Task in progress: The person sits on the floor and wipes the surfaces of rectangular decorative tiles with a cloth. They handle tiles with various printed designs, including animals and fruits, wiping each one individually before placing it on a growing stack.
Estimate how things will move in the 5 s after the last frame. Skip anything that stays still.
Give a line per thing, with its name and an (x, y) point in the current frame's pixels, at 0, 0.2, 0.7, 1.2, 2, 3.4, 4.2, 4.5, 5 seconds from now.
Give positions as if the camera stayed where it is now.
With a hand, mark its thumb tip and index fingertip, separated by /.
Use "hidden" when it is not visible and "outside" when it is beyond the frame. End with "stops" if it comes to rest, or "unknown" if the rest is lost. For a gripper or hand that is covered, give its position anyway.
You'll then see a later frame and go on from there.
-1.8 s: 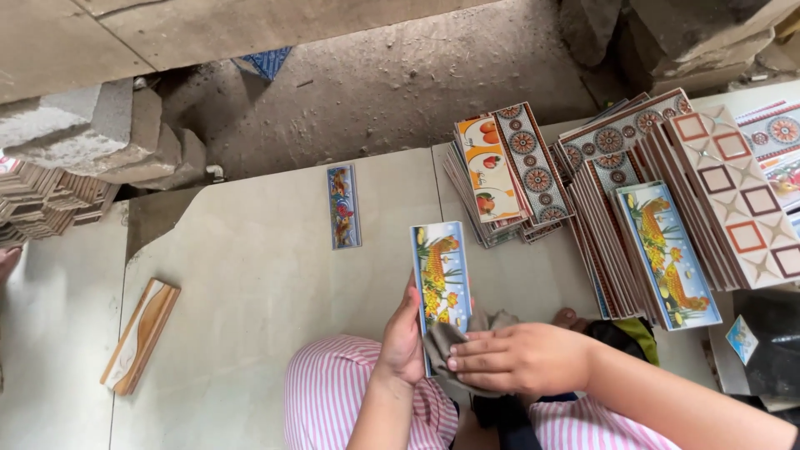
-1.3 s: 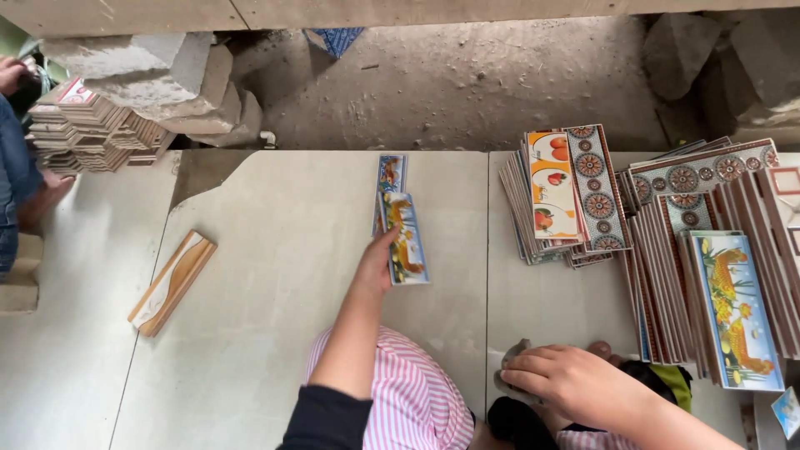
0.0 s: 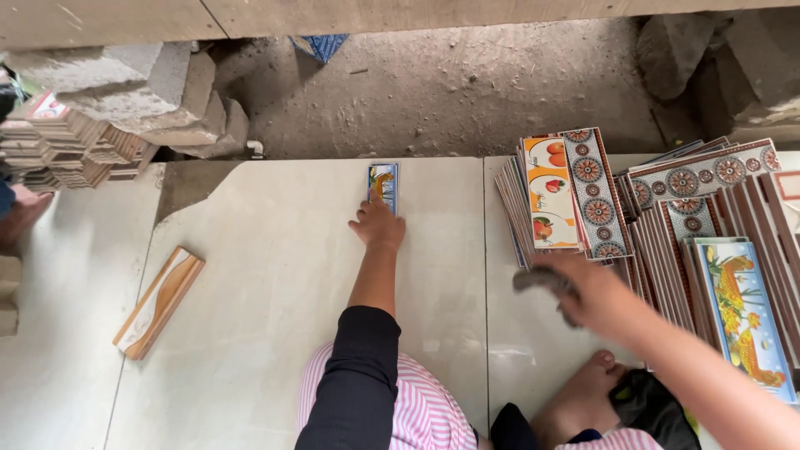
gray wiping cloth: (550, 285) (561, 255) (559, 286) (579, 266) (491, 336) (596, 310) (622, 291) (504, 365) (530, 318)
orange and white fruit tile: (550, 191) (550, 191) (553, 190) (528, 228) (513, 335) (535, 373) (534, 362) (524, 344) (528, 339)
left hand: (398, 220)/(372, 194) (428, 223)/(403, 195) (555, 224)/(531, 230) (532, 257)/(531, 243) (484, 377)/(516, 323) (491, 405)/(551, 372) (496, 390)/(552, 360) (485, 365)/(538, 335) (482, 351)/(547, 336)
right hand: (561, 300)/(534, 269) (565, 254)/(550, 226) (566, 285)/(553, 241) (581, 241)/(572, 227) (523, 360)/(491, 334) (591, 304)/(570, 265) (657, 263)/(619, 249) (513, 384)/(496, 360) (532, 360)/(537, 351)

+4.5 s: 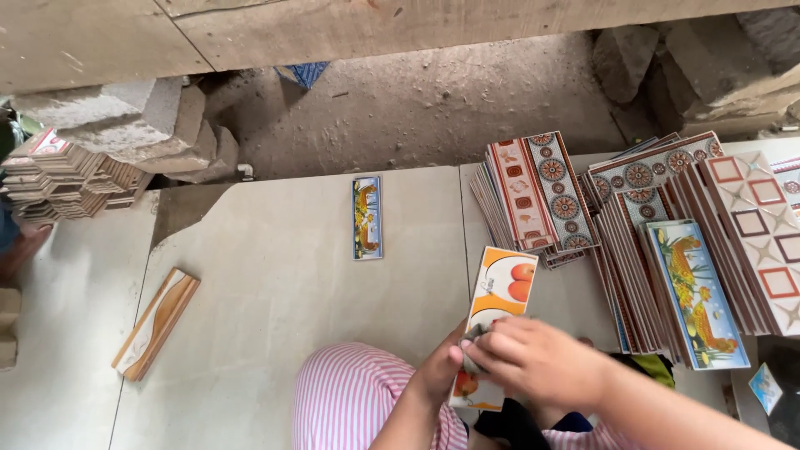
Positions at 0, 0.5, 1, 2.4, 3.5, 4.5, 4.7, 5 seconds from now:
gray wiping cloth: (475, 347) (496, 304) (501, 309) (480, 363) (510, 317) (538, 297) (492, 341) (587, 253)
orange and white fruit tile: (492, 328) (494, 321) (476, 306) (476, 298) (494, 316) (508, 338) (506, 330) (511, 334)
left hand: (459, 348)/(509, 321) (454, 335)/(515, 320) (447, 305)/(494, 294) (448, 297)/(497, 288) (465, 317)/(502, 313) (481, 328)/(531, 330) (485, 333)/(512, 333) (474, 330)/(535, 341)
right hand: (485, 364)/(468, 343) (500, 341)/(505, 333) (502, 343)/(496, 322) (486, 377)/(477, 366) (491, 340)/(485, 328) (510, 275)/(518, 266) (496, 351)/(491, 314) (576, 234)/(580, 228)

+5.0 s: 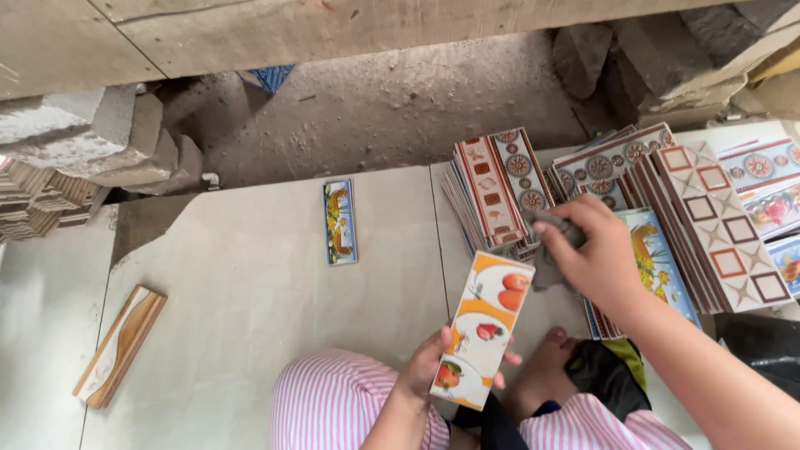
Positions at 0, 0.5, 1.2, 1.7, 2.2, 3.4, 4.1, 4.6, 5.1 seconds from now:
gray wiping cloth: (550, 247) (514, 321) (506, 309) (516, 298) (520, 268) (601, 221) (458, 362) (484, 408) (471, 353)
orange and white fruit tile: (482, 331) (470, 308) (476, 332) (476, 338) (470, 339) (478, 356) (451, 326) (432, 305) (428, 306)
left hand: (446, 330)/(506, 337) (443, 309)/(462, 285) (467, 357)/(498, 314) (449, 360)/(496, 338) (441, 357)/(506, 323) (440, 385)/(517, 349) unknown
right hand: (538, 229)/(542, 224) (496, 277)/(486, 273) (485, 291)/(501, 268) (501, 278)/(506, 273) (510, 261)/(531, 262) (623, 180)/(618, 193) (485, 384)/(451, 375) (469, 415)/(450, 368) (485, 358)/(475, 325)

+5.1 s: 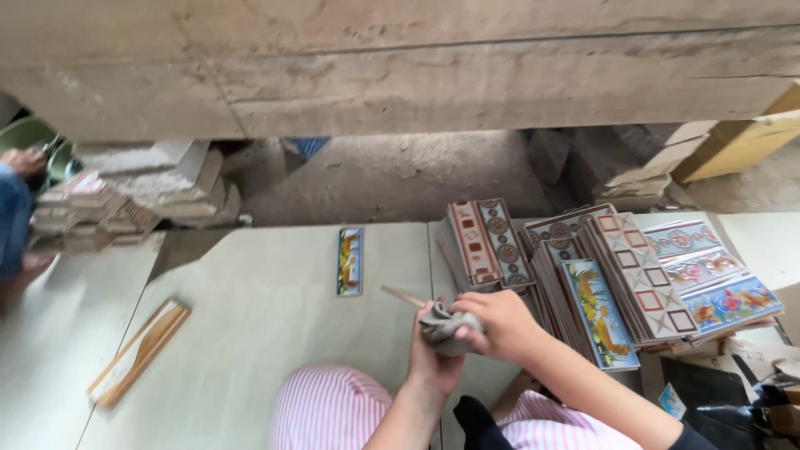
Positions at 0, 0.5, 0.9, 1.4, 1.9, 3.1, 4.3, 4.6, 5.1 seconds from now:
gray wiping cloth: (448, 329) (445, 312) (445, 338) (450, 358) (447, 366) (389, 318) (390, 302) (387, 305) (402, 299)
orange and white fruit tile: (419, 306) (431, 308) (355, 275) (363, 290) (370, 290) (367, 285) (378, 255) stops
left hand: (429, 304)/(445, 302) (425, 310)/(441, 297) (370, 297)/(344, 279) (373, 308)/(340, 289) (376, 307)/(346, 282) (366, 300)/(351, 281) (375, 277)/(366, 276) (372, 276)/(364, 277) (370, 291)/(353, 277)
right hand: (456, 329)/(451, 312) (444, 327)/(446, 300) (438, 341)/(446, 324) (443, 358)/(447, 352) (443, 362)/(445, 358) (382, 279)/(392, 291) (380, 272)/(389, 272) (373, 278)/(387, 274) (389, 283)/(396, 278)

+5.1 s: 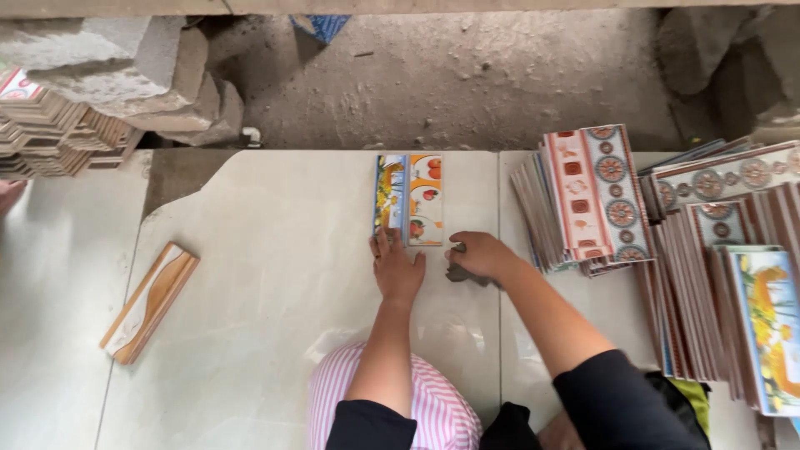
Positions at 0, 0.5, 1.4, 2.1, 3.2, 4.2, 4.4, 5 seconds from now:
gray wiping cloth: (464, 267) outside (763, 347) (532, 365) hidden (547, 424) (537, 396) (558, 326)
blue tile with leopard print: (772, 330) (772, 330) (762, 302) (524, 320) (551, 348) (531, 328) (532, 325) (562, 372)
left hand: (421, 253)/(397, 230) (484, 277)/(468, 236) (572, 348)/(575, 325) (512, 308)/(579, 306) (511, 322)/(572, 319) (515, 310)/(578, 314) (519, 309)/(585, 317) (523, 343)/(582, 325)
right hand: (448, 248)/(454, 234) (754, 253)/(749, 238) (737, 310)/outside (539, 388)/(528, 371) (571, 405)/(554, 387) outside/(534, 431) (547, 443)/(529, 379) (542, 366)/(548, 290)

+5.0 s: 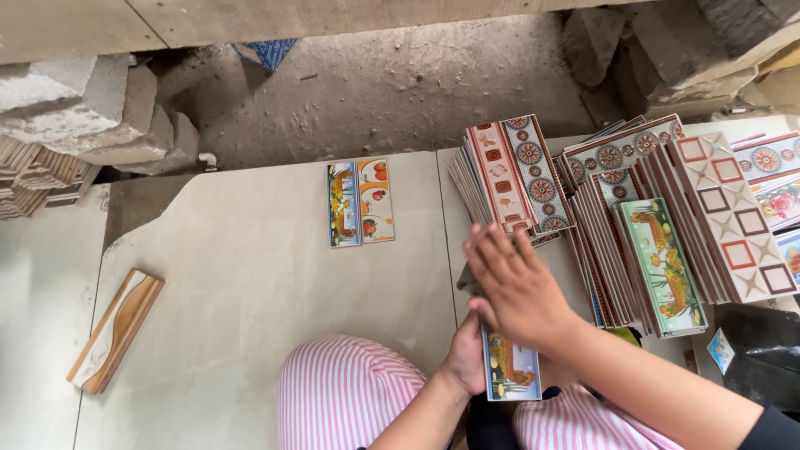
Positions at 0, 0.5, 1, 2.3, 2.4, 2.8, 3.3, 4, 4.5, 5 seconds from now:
gray wiping cloth: (472, 278) (489, 280) (504, 283) (521, 282) (523, 290) (513, 303) (498, 304) (465, 310) (486, 343) (475, 307)
blue tile with leopard print: (506, 335) (469, 287) (514, 340) (518, 309) (517, 308) (497, 318) (480, 317) (458, 315) (451, 293) (476, 329)
left hand: (458, 306)/(507, 284) (437, 276)/(481, 256) (490, 313)/(544, 323) (511, 303)/(486, 272) (523, 309)/(477, 268) (522, 310)/(479, 268) (481, 307)/(498, 292) (438, 292)/(483, 267) (456, 286)/(465, 261) (470, 290)/(475, 278)
right hand: (462, 313)/(462, 249) (460, 365)/(430, 327) (489, 269)/(509, 259) (511, 278)/(515, 286) (515, 264)/(517, 294) (487, 261)/(490, 295) (485, 268)/(487, 285) (505, 319)/(453, 294) (510, 351)/(517, 347) (502, 309)/(479, 306)

